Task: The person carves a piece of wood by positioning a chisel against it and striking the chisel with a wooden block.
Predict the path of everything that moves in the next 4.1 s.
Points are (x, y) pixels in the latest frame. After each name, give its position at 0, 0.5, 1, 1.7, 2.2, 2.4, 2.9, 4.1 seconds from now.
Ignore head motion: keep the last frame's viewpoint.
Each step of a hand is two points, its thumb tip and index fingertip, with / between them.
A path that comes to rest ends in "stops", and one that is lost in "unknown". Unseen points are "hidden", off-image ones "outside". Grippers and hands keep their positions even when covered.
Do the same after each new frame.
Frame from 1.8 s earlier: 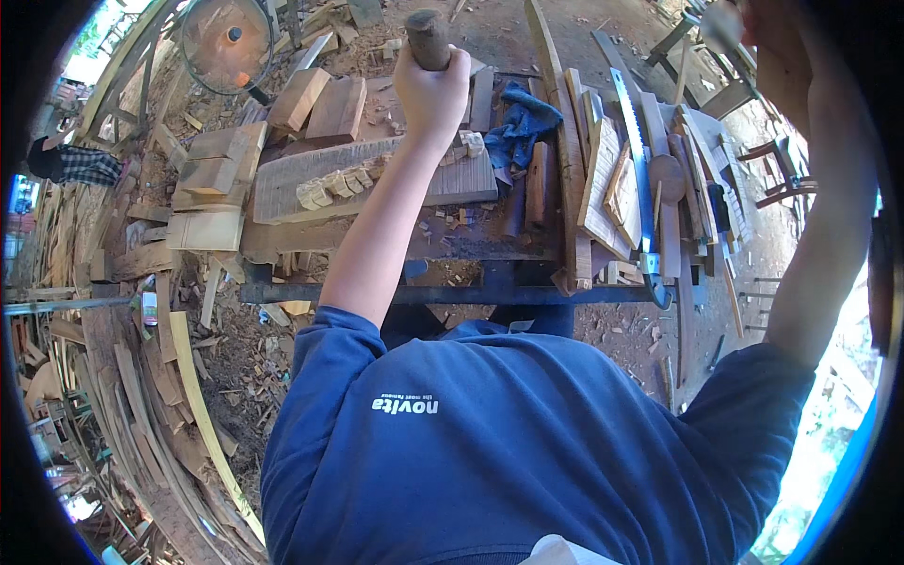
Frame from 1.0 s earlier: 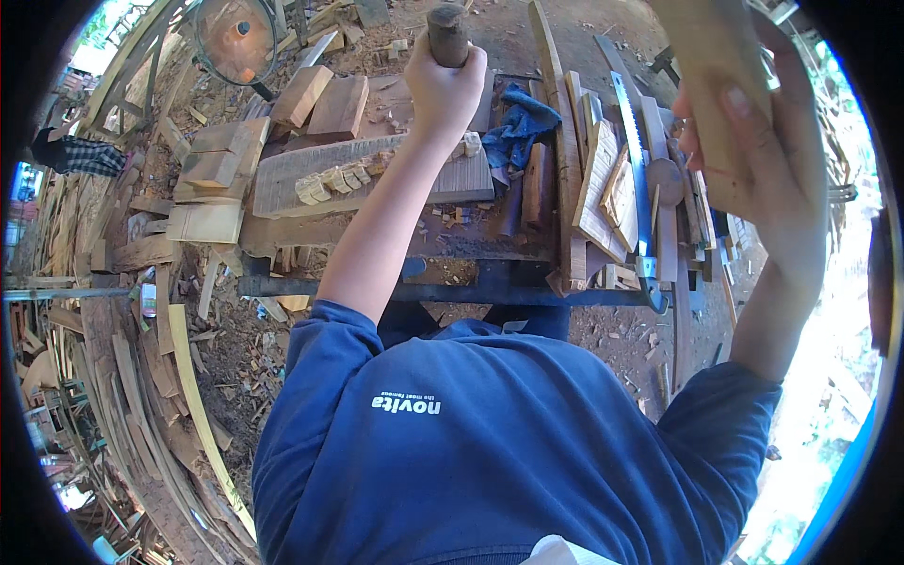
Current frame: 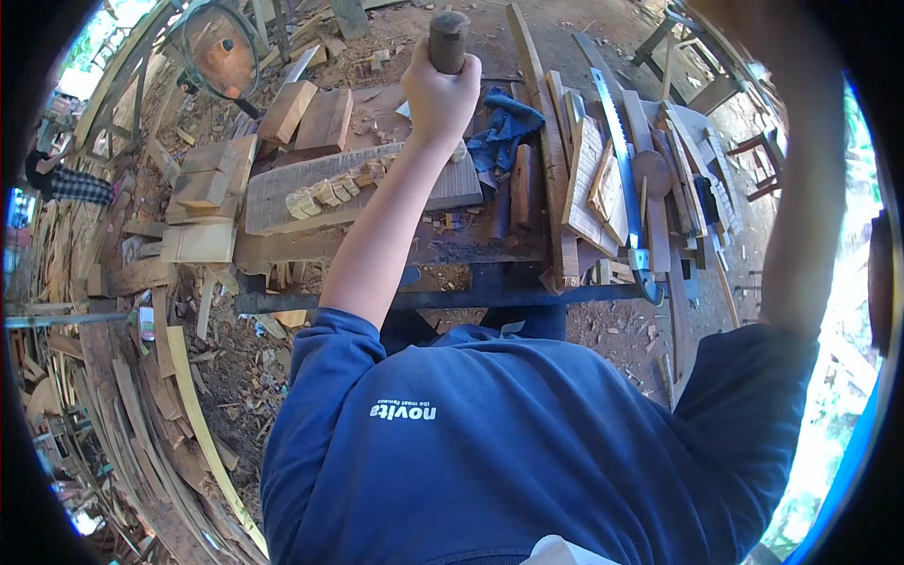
wooden-handled chisel: (448, 52) (442, 53) (437, 51) (434, 55) (432, 59) (434, 63) (433, 69) hidden
long wooden striking block: (713, 17) (703, 44) (555, 43) (735, 70) (644, 79) (622, 83) hidden (618, 163)
left hand: (467, 55)/(449, 51) (463, 55)/(447, 52) (460, 53)/(444, 54) (455, 58)/(438, 61) (450, 56)/(434, 61) (448, 57)/(434, 55) (447, 63)/(434, 60) (454, 64)/(437, 60)

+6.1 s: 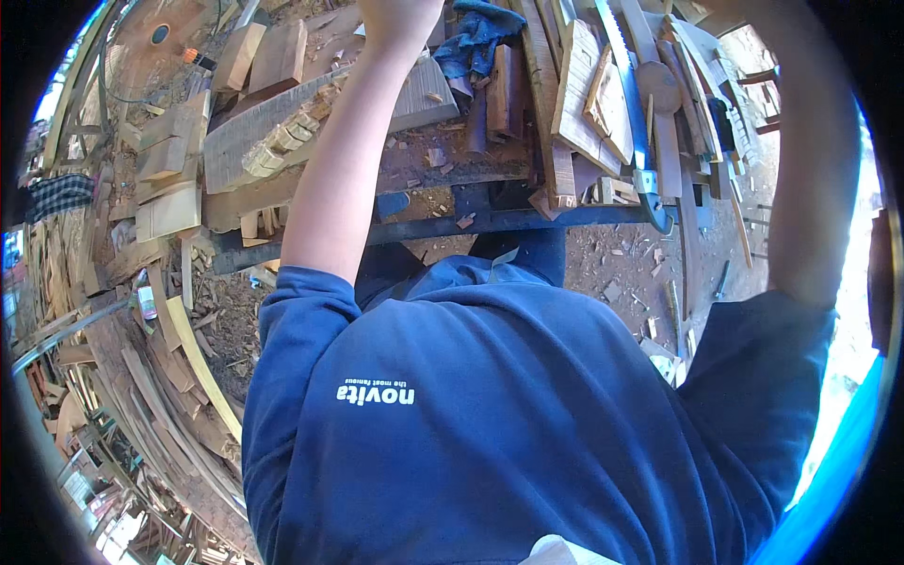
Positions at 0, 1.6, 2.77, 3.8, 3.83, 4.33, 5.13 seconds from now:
wooden-handled chisel: hidden hidden hidden (400, 51) (401, 47) (406, 55) (293, 143)
long wooden striking block: hidden hidden hidden (679, 61) (673, 73) (580, 131) (585, 120)
notched wood workpiece: (325, 105) (325, 105) (325, 105) (343, 37) (345, 35) (354, 29) (354, 29)
left hand: outside outside outside (404, 77)/(398, 62) (406, 75)/(397, 61) (419, 70)/(386, 51) (299, 162)/(263, 120)

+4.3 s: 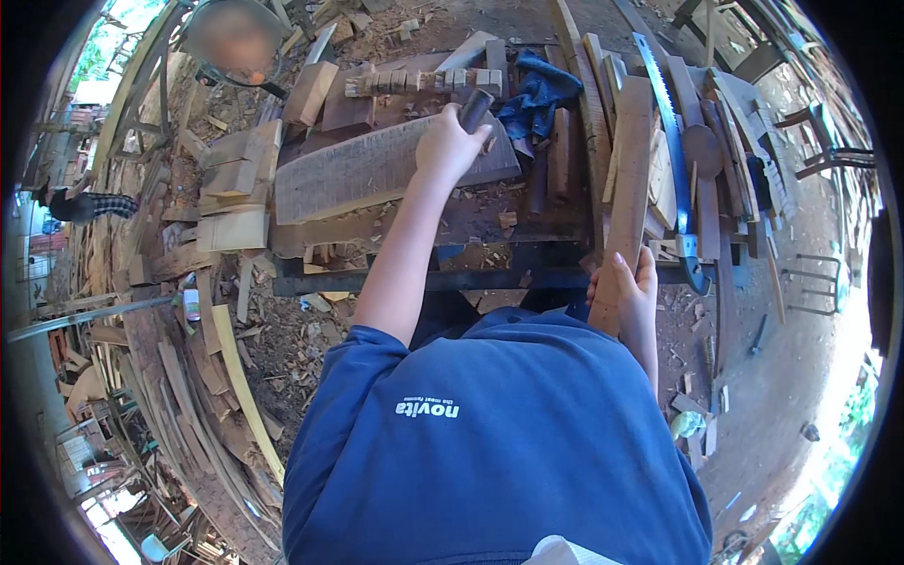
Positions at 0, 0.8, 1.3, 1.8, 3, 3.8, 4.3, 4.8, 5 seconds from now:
wooden-handled chisel: (473, 113) (362, 185) (525, 168) (530, 139) (439, 114) (418, 136) (400, 151) (391, 135) (389, 135)
long wooden striking block: (629, 198) (634, 187) (637, 179) (637, 178) (640, 176) (643, 172) (649, 163) (647, 167) (646, 170)
notched wood workpiece: (424, 82) (424, 82) (424, 82) (424, 82) (426, 84) (413, 88) (415, 168) (409, 150) (408, 152)
left hand: (485, 129)/(454, 107) (368, 204)/(334, 159) (510, 190)/(508, 118) (526, 166)/(537, 116) (411, 80)/(413, 73) (393, 94)/(392, 85) (419, 160)/(414, 157) (412, 149)/(409, 138) (412, 152)/(412, 137)
right hand: (617, 252)/(619, 249) (619, 236)/(623, 232) (622, 224)/(625, 219) (620, 226)/(623, 218) (623, 226)/(624, 218) (624, 221)/(626, 215) (630, 218)/(629, 211) (630, 223)/(626, 218) (630, 223)/(626, 220)

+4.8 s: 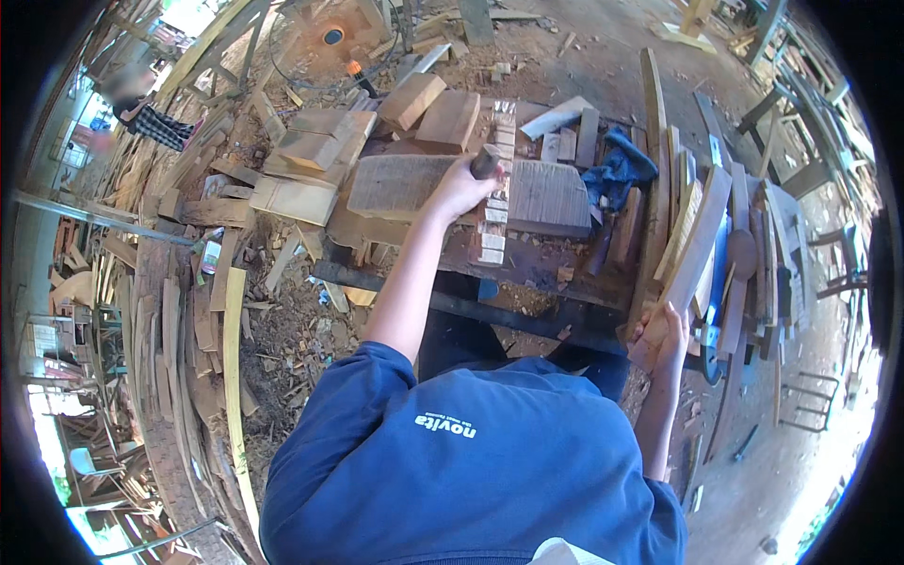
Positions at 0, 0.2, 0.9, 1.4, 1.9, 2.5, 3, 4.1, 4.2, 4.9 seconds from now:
wooden-handled chisel: (483, 165) (482, 164) (406, 164) (464, 213) (446, 193) (365, 177) (425, 160) (447, 129) stops
notched wood workpiece: (497, 184) (497, 185) (494, 184) (484, 182) (504, 166) stops
left hand: (499, 184)/(498, 173) (498, 187)/(501, 173) (442, 157)/(429, 158) (498, 230)/(469, 222) (452, 212)/(446, 178) (408, 162)/(394, 167) (415, 129)/(408, 137) (450, 91)/(446, 89) (444, 89)/(439, 88) (441, 79)/(429, 89)

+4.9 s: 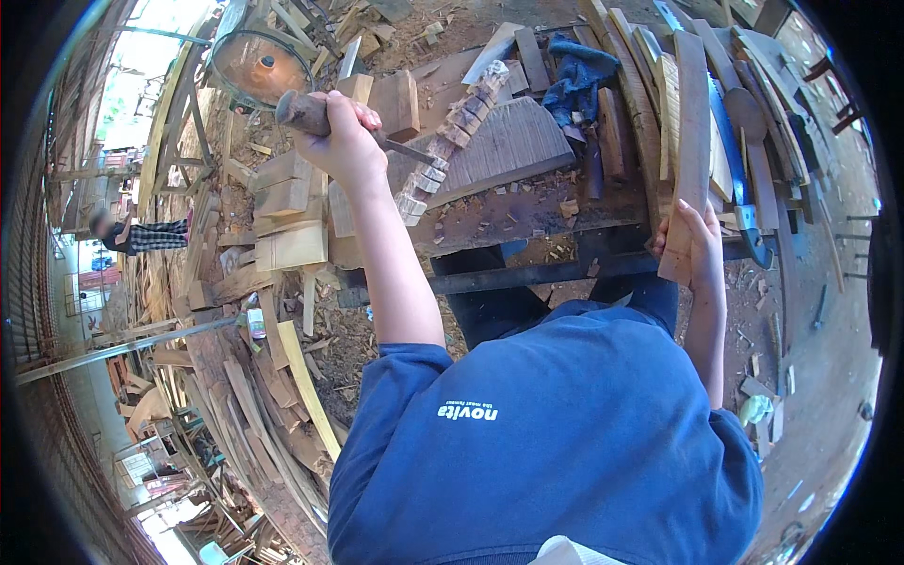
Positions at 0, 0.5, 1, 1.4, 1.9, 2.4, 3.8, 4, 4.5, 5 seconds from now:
wooden-handled chisel: (364, 134) (363, 130) (354, 126) (334, 97) (366, 88) hidden (369, 125) (368, 114) (373, 110) (369, 119)
long wooden striking block: (692, 153) (692, 154) (690, 156) outside (242, 47) (320, 151) outside outside outside (284, 120)
left hand: (335, 89)/(331, 104) (335, 87)/(328, 100) (329, 82)/(321, 92) (350, 77)/(338, 84) (383, 73)/(367, 76) (382, 88)/(367, 88) (381, 100)/(369, 107) (380, 94)/(372, 103) (388, 93)/(376, 101) (381, 91)/(369, 100)
right hand: (682, 199)/(679, 195) (682, 199)/(680, 195) (679, 203)/(681, 191) (586, 97)/(584, 67) (350, 6)/outside (439, 119)/(421, 88) outside outside (449, 38)/outside (400, 129)/(395, 91)

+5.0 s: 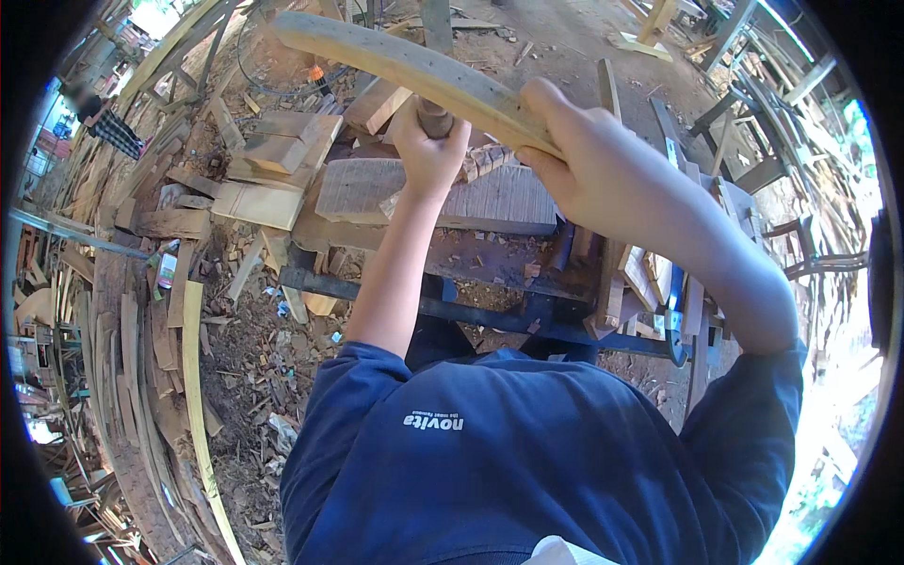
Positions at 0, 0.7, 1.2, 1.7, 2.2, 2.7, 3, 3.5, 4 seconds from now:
wooden-handled chisel: (435, 121) (426, 107) (432, 110) (443, 111) (447, 113) (449, 110) (450, 116) (374, 187) (438, 212)
long wooden striking block: (431, 78) (610, 44) (653, 60) (645, 60) (660, 61) (639, 77) (527, 124) (646, 174) (588, 253)
left hand: (458, 106)/(445, 107) (448, 98)/(434, 97) (452, 101)/(437, 104) (461, 104)/(446, 95) (465, 109)/(444, 112) (463, 106)/(449, 109) (464, 112)/(451, 110) (395, 162)/(388, 171) (439, 229)/(425, 178)
right hand: (517, 142)/(521, 116) (544, 58)/(548, 33) (580, 62)/(575, 40) (564, 47)/(564, 17) (586, 62)/(586, 19) (545, 68)/(534, 20) (543, 146)/(549, 125) (634, 235)/(643, 217) (575, 317)/(580, 314)

